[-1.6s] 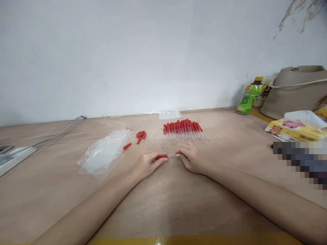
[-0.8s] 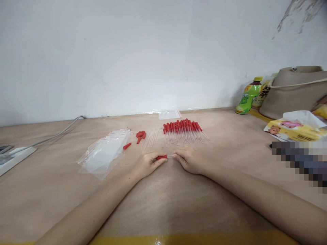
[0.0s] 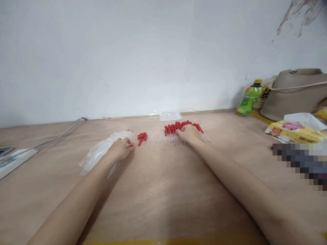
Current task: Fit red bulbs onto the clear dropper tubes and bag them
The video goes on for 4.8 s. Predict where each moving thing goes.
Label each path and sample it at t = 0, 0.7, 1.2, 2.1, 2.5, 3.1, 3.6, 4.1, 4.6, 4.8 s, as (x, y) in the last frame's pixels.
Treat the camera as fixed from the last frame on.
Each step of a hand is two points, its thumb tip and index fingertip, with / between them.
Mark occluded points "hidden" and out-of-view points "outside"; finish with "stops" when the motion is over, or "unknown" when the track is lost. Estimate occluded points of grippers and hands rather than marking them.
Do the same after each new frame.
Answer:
red rubber bulb: (130, 146) (148, 143) (152, 148) (166, 154) (166, 157) (166, 158) (165, 158) (165, 160) (180, 132) (199, 126)
clear dropper tube: hidden (157, 139) (166, 150) (176, 154) (176, 157) (177, 157) (176, 157) (176, 159) (186, 140) (204, 134)
left hand: (132, 147)/(130, 144) (146, 145)/(149, 139) (154, 149)/(154, 149) (166, 156)/(169, 154) (167, 158)/(169, 156) (169, 160)/(170, 158) (168, 161)/(169, 159) (168, 162)/(170, 159) (160, 153)/(162, 148) (160, 153)/(161, 149)
right hand: (178, 130)/(181, 136) (159, 135)/(161, 136) (171, 151)/(171, 153) (180, 154)/(179, 155) (178, 156)/(177, 158) (179, 158)/(177, 157) (182, 156)/(179, 158) (179, 157)/(176, 161) (188, 141)/(187, 144) (198, 129)/(199, 134)

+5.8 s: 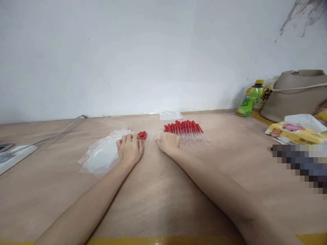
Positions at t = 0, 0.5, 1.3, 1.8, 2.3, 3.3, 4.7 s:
red rubber bulb: (138, 138) (138, 138) (164, 153) (166, 153) (166, 153) (164, 157) (183, 129)
clear dropper tube: (158, 141) (173, 150) (182, 151) (178, 154) (177, 155) (177, 157) (188, 136)
left hand: (140, 140)/(138, 138) (141, 139)/(139, 140) (167, 156)/(166, 154) (168, 155)/(164, 154) (168, 155)/(170, 153) (168, 159)/(170, 156) (149, 143)/(146, 142)
right hand: (157, 139)/(163, 140) (177, 150)/(179, 153) (186, 153)/(185, 154) (182, 156)/(180, 157) (181, 158)/(180, 158) (183, 157)/(181, 158) (188, 137)/(189, 143)

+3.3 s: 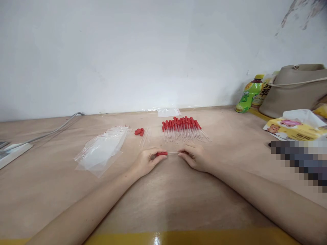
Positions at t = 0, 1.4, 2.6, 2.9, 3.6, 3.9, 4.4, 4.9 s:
red rubber bulb: (161, 154) (180, 125) hidden hidden hidden hidden hidden hidden
clear dropper tube: (174, 154) (186, 133) hidden hidden hidden hidden hidden hidden
red rubber bulb: (137, 132) (137, 132) (138, 133) (137, 133) (158, 149) (159, 154) (161, 157) (159, 155)
clear dropper tube: hidden hidden (158, 137) (158, 139) (177, 147) (172, 154) stops
left hand: (166, 156)/(167, 153) (146, 140)/(144, 139) (140, 135)/(141, 133) (140, 135)/(140, 134) (160, 151)/(162, 151) (162, 156)/(163, 154) (163, 160)/(166, 159) (162, 157)/(164, 154)
right hand: (181, 154)/(178, 155) (186, 134)/(186, 140) (159, 134)/(162, 133) (159, 136)/(161, 135) (182, 150)/(178, 149) (177, 156)/(173, 156) (176, 156)/(173, 157) (179, 154)/(176, 155)

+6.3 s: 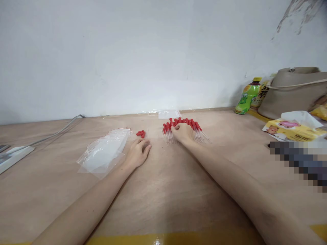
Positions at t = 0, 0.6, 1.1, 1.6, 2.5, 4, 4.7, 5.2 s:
red rubber bulb: hidden (139, 133) (139, 133) (139, 133) (161, 153) (161, 158) (161, 158) (178, 128)
clear dropper tube: hidden (159, 140) (169, 154) (175, 156) (173, 155) (174, 156) (173, 158) (185, 135)
left hand: (150, 146)/(150, 142) (147, 143)/(147, 137) (140, 135)/(142, 134) (140, 134)/(141, 132) (162, 156)/(163, 154) (164, 161)/(165, 157) (164, 162)/(166, 159) (159, 155)/(159, 150)
right hand: (174, 128)/(174, 131) (158, 139)/(162, 140) (169, 155)/(173, 156) (178, 156)/(180, 158) (177, 157)/(176, 158) (179, 156)/(176, 157) (175, 158)/(180, 164) (187, 139)/(185, 143)

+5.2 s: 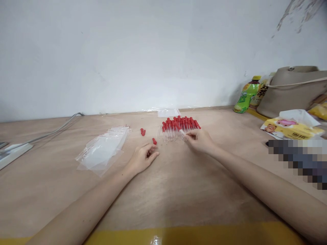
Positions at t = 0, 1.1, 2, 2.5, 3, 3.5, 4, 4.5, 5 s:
red rubber bulb: (154, 141) (154, 141) (150, 140) (151, 141) (159, 153) (162, 157) (161, 156) (161, 159) (161, 156)
clear dropper tube: hidden (160, 137) (172, 152) (175, 154) (172, 152) (173, 156) (173, 156) (173, 158) (173, 160)
left hand: (158, 152)/(158, 148) (152, 140)/(151, 140) (154, 141)/(154, 142) (152, 143)/(154, 139) (161, 154)/(163, 153) (163, 159)/(166, 158) (164, 159)/(166, 158) (166, 161)/(167, 159) (161, 157)/(163, 150)
right hand: (186, 137)/(184, 141) (162, 134)/(165, 136) (177, 153)/(178, 156) (179, 154)/(179, 156) (179, 153)/(178, 155) (178, 155)/(175, 157) (177, 156)/(176, 159) (174, 156)/(177, 164) (175, 159)/(177, 165)

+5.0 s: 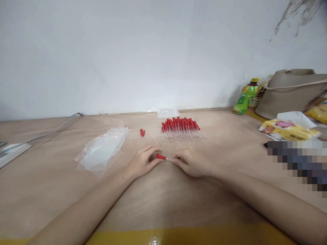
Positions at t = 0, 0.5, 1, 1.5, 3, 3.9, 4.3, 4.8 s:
red rubber bulb: (161, 157) (160, 126) (158, 129) stops
clear dropper tube: (172, 161) (161, 136) (159, 138) stops
red rubber bulb: (142, 132) (141, 132) (143, 132) (143, 130) (159, 155) (159, 158) stops
clear dropper tube: hidden hidden hidden (159, 137) (172, 155) (171, 157) stops
left hand: (161, 158)/(162, 151) (142, 134)/(143, 131) (145, 133)/(146, 131) (144, 131)/(145, 130) (162, 158)/(163, 158) (162, 159)/(164, 158) (164, 162)/(165, 160) (161, 161)/(161, 155)
right hand: (175, 160)/(176, 166) (162, 133)/(163, 136) (160, 132)/(163, 132) (161, 134)/(162, 135) (177, 159)/(173, 158) (175, 157)/(170, 158) (174, 159)/(169, 160) (175, 158)/(172, 158)

